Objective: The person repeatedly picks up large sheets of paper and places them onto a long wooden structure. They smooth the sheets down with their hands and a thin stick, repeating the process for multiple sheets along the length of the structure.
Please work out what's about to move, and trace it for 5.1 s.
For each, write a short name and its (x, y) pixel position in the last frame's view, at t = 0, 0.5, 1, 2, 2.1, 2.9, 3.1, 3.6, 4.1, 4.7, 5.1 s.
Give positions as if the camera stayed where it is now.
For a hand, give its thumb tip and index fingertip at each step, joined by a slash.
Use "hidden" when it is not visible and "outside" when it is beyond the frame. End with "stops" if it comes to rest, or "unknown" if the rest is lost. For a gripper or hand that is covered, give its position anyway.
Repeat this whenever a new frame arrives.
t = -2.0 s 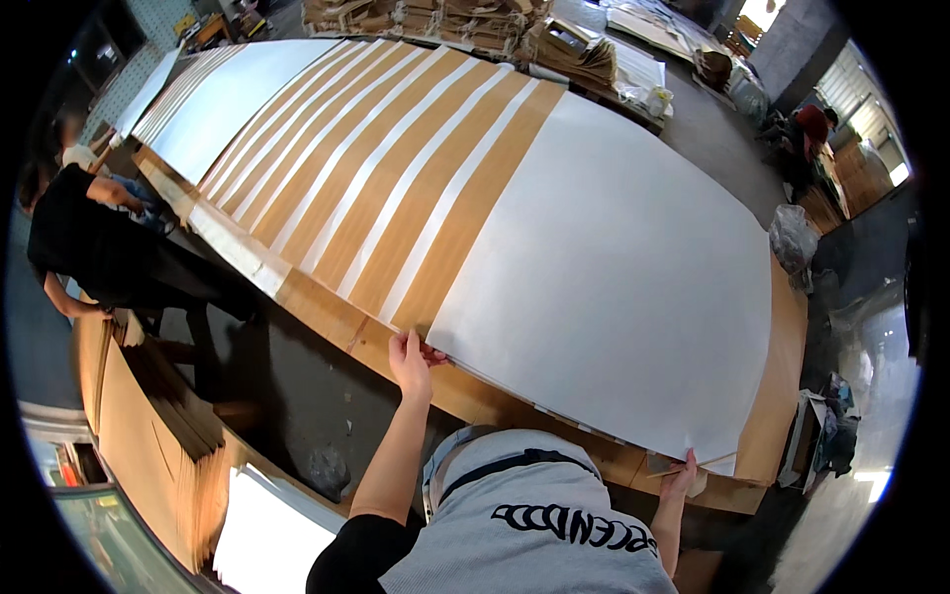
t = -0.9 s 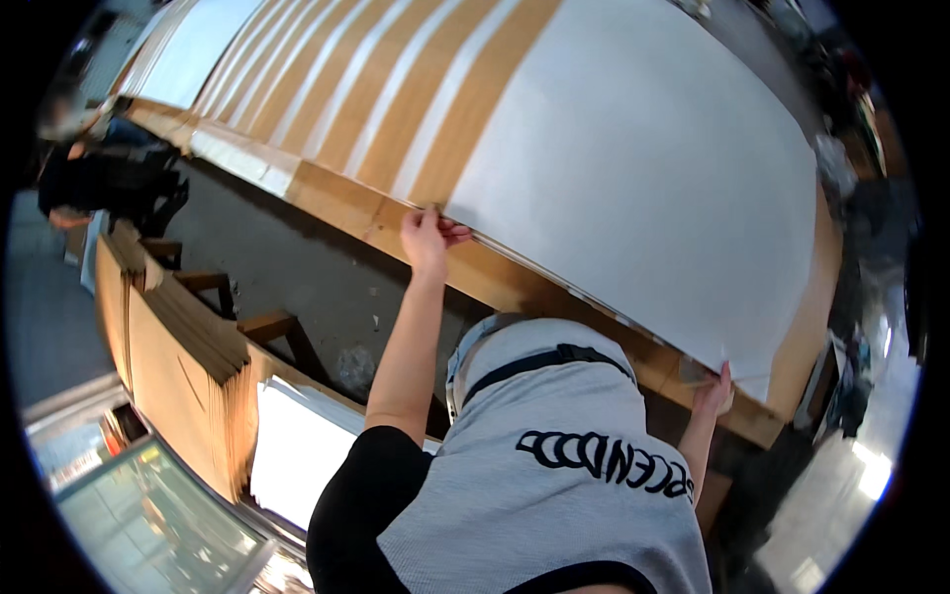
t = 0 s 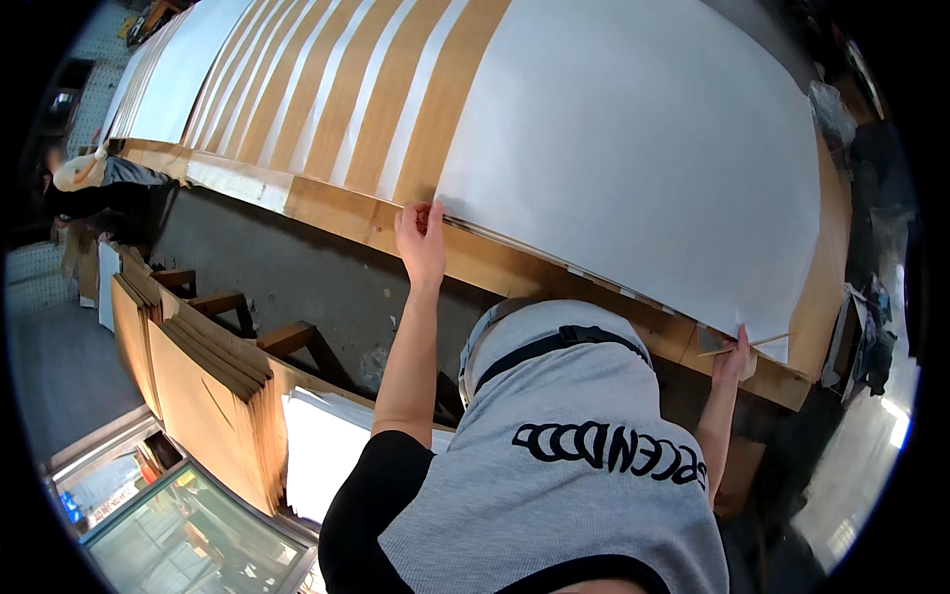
thin wooden stick: (742, 345) (742, 345) (741, 342) (742, 346) (744, 348) (743, 338) (735, 338) (749, 353) (737, 344) (725, 410) (666, 502)
white sheet with brown sheets beneath: (650, 160) (644, 156) (676, 167) (650, 155) (653, 157) (664, 125) (668, 129) (709, 178) (724, 196) (785, 259) (785, 259)
left hand: (435, 206)/(432, 213) (434, 209)/(428, 215) (430, 207)/(422, 212) (496, 237)/(496, 232) (496, 238)/(497, 233) (492, 238)/(492, 233) (491, 235)/(492, 229) (488, 230)/(491, 226) (474, 228)/(478, 225) (710, 325)/(719, 326) (739, 435)/(737, 439)
right hand: (746, 326)/(743, 318) (743, 329)/(740, 320) (737, 328)/(734, 323) (738, 329)/(737, 322) (739, 329)/(739, 321) (735, 325)/(734, 319) (731, 328)/(731, 321) (743, 339)/(731, 340) (734, 347)/(727, 351) (717, 425)/(711, 418) (658, 509)/(655, 503)

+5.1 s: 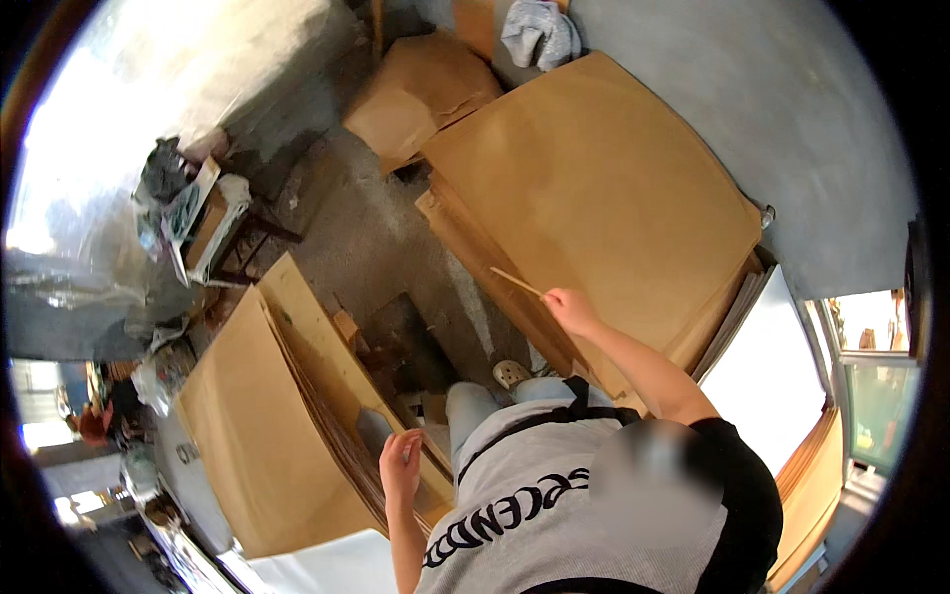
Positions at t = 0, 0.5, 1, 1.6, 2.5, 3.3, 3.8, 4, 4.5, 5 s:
thin wooden stick: (531, 290) (584, 244) (542, 138) (576, 161) (562, 150) (537, 115) (545, 123) (572, 151) (557, 167) (533, 181)
bunch of brown paper sheets: (609, 208) (609, 208) (609, 208) (599, 190) (598, 195) (604, 186) (601, 191) (596, 192) (596, 187) (602, 195)
left hand: (417, 443)/(419, 434) (410, 243)/(415, 239) (404, 169)/(407, 175) (457, 159)/(459, 167) (451, 159)/(455, 168) (452, 157)/(456, 166) (451, 161)/(454, 169) (448, 160)/(451, 169) (464, 153)/(469, 149) (479, 170)/(483, 165)
right hand: (548, 297)/(547, 298) (584, 257)/(587, 260) (545, 147)/(539, 137) (572, 169)/(570, 155) (560, 158)/(558, 146) (541, 120)/(536, 116) (549, 129)/(545, 122) (567, 152)/(564, 141) (555, 176)/(556, 164) (529, 189)/(531, 180)

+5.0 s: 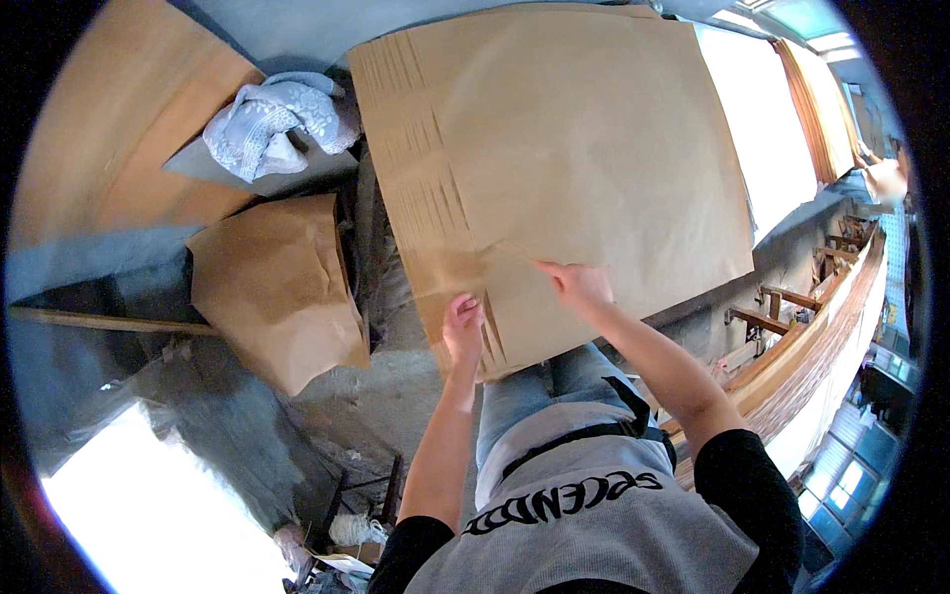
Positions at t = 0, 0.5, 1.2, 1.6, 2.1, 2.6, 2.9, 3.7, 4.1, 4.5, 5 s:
thin wooden stick: (543, 264) (537, 261) (644, 306) (633, 335) (700, 314) (697, 320) (705, 291) (742, 266) (754, 257) (748, 232) (755, 232)
bunch of brown paper sheets: (564, 171) (568, 176) (588, 216) (610, 212) (643, 188) (598, 180) (599, 164) (631, 163) (617, 177) (621, 174) (632, 167)
large white paper sheet: (762, 122) (762, 122) (762, 122) (762, 122) (762, 122) (762, 122) (762, 122) (762, 122) (762, 122) (788, 157) (784, 153)
left hand: (478, 308)/(468, 298) (465, 310)/(453, 300) (461, 349)/(476, 340) (567, 332)/(570, 329) (556, 325)/(557, 325) (564, 354)/(558, 349) (549, 312)/(553, 316) (562, 315)/(563, 319) (538, 337)/(536, 342) (542, 340)/(537, 346) (561, 341)/(554, 347)
right hand: (556, 277)/(539, 265) (558, 275)/(540, 261) (649, 316)/(646, 314) (636, 358)/(633, 354) (699, 285)/(694, 295) (689, 304)/(686, 306) (694, 260)/(700, 277) (700, 281)/(701, 292) (746, 262)/(744, 267) (747, 237)/(746, 236) (750, 233)/(749, 232)

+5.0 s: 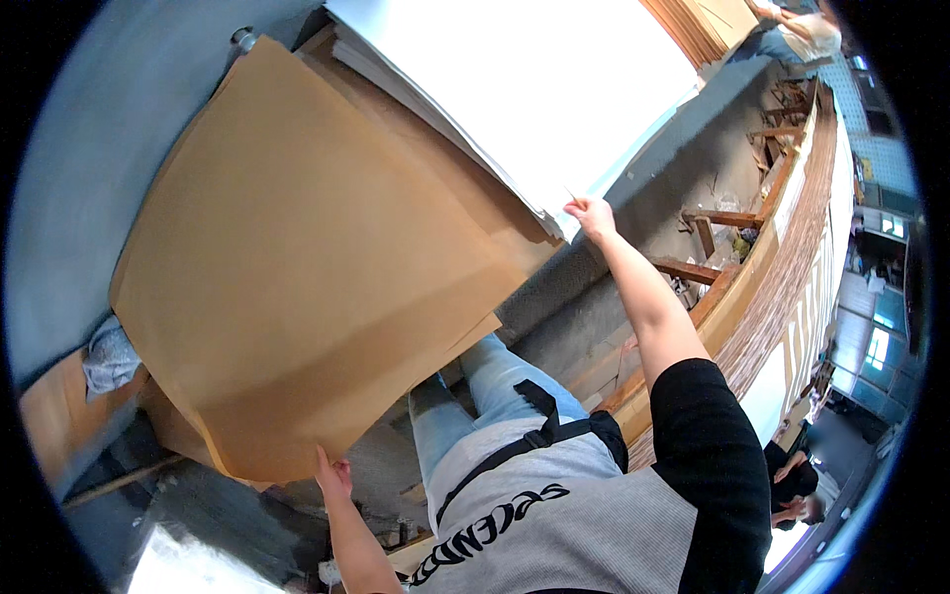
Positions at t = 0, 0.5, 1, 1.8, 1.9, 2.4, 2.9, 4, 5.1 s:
thin wooden stick: (579, 203) (470, 198) (474, 255) (478, 314) (496, 303) (524, 299) (547, 295) (505, 328) (469, 322)
bunch of brown paper sheets: (297, 267) (271, 292) (227, 316) (295, 323) (300, 319) (298, 335) (307, 344) (303, 327) (296, 319)
large white paper sheet: (527, 82) (452, 107) (251, 417) (259, 353) (261, 352) (276, 341) (295, 342) (300, 343) (309, 302)
left hand: (316, 447)/(326, 446) (336, 425)/(348, 422) (350, 421)/(360, 412) (359, 435)/(363, 433) (356, 446)/(360, 443) (337, 456)/(344, 449) (323, 458)/(328, 451) (315, 473)/(321, 471) (272, 443)/(280, 437)
right hand: (567, 209)/(569, 207) (462, 224)/(461, 219) (310, 468)/(300, 461) (452, 312)/(456, 304) (472, 290)/(476, 286) (490, 250)/(488, 257) (534, 264)/(529, 270) (487, 326)/(491, 336) (463, 339)/(468, 360)

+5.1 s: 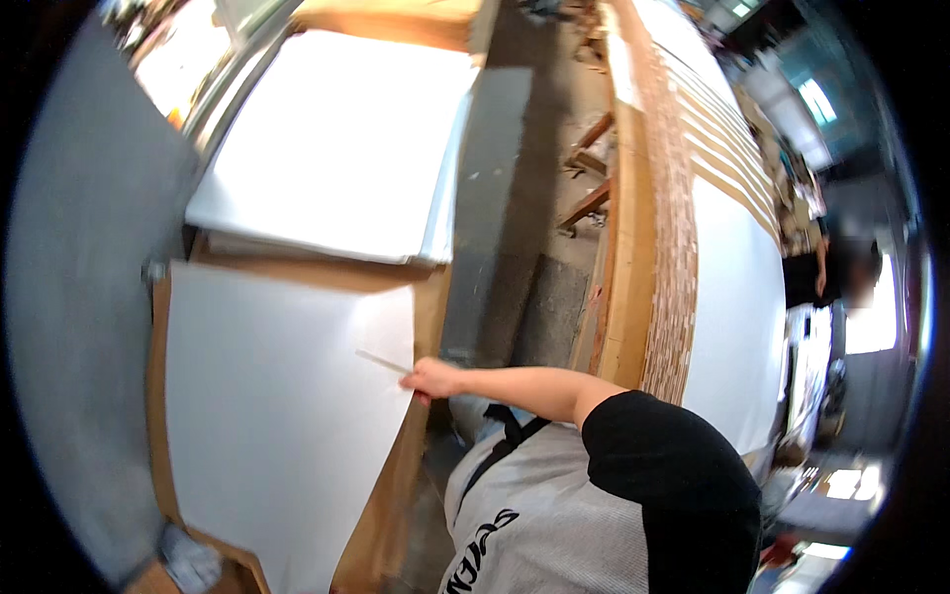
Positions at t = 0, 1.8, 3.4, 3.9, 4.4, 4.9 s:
thin wooden stick: (398, 368) hidden (633, 480) (627, 482) (622, 483) (619, 474)
bunch of brown paper sheets: (282, 438) (888, 343) (722, 307) (717, 309) (714, 314) (725, 318)
large white paper sheet: (275, 416) hidden (729, 321) (725, 324) (721, 329) (726, 332)
right hand: (402, 383)/(420, 397) (853, 503)/(850, 501) (647, 473)/(641, 467) (645, 478)/(639, 473) (640, 479)/(633, 475) (637, 473)/(632, 474)

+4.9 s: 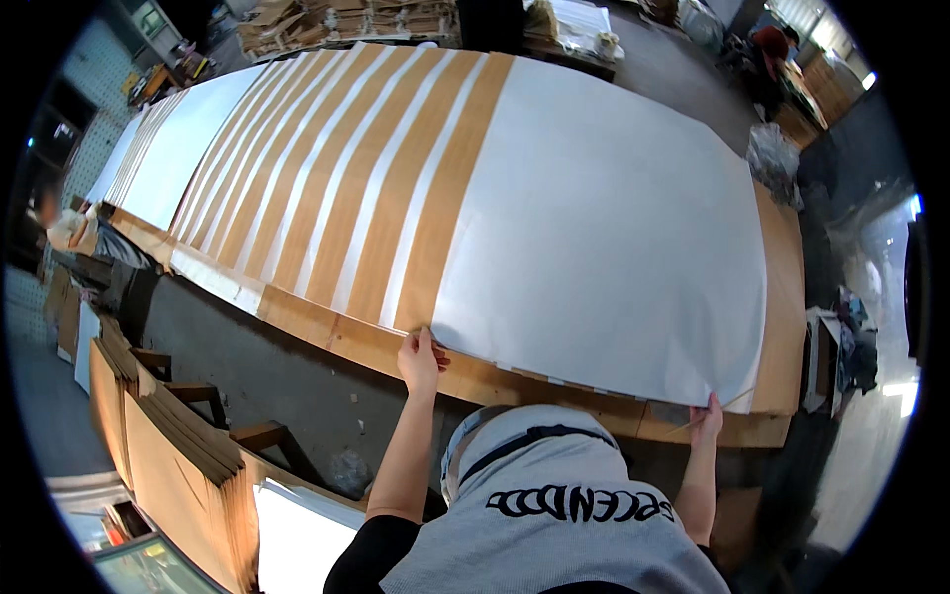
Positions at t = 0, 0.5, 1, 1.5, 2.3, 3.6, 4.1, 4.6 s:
thin wooden stick: (708, 413) (710, 413) (709, 412) (712, 415) (713, 414) hidden outside outside
bunch of brown paper sheets: (586, 230) (598, 253) (611, 271) (623, 251) (646, 252) hidden hidden hidden
large white paper sheet: (609, 238) (620, 262) (632, 276) (641, 261) (661, 262) hidden hidden hidden
left hand: (425, 328)/(433, 342) (493, 360)/(496, 354) (489, 356)/(492, 354) (483, 354)/(486, 354) (474, 355)/(478, 358) (732, 538)/(732, 541) (747, 528)/(744, 531) outside
right hand: (716, 395)/(713, 387) (715, 394)/(710, 390) (713, 394)/(705, 389) (709, 400)/(700, 407) (704, 411)/(695, 422) unknown

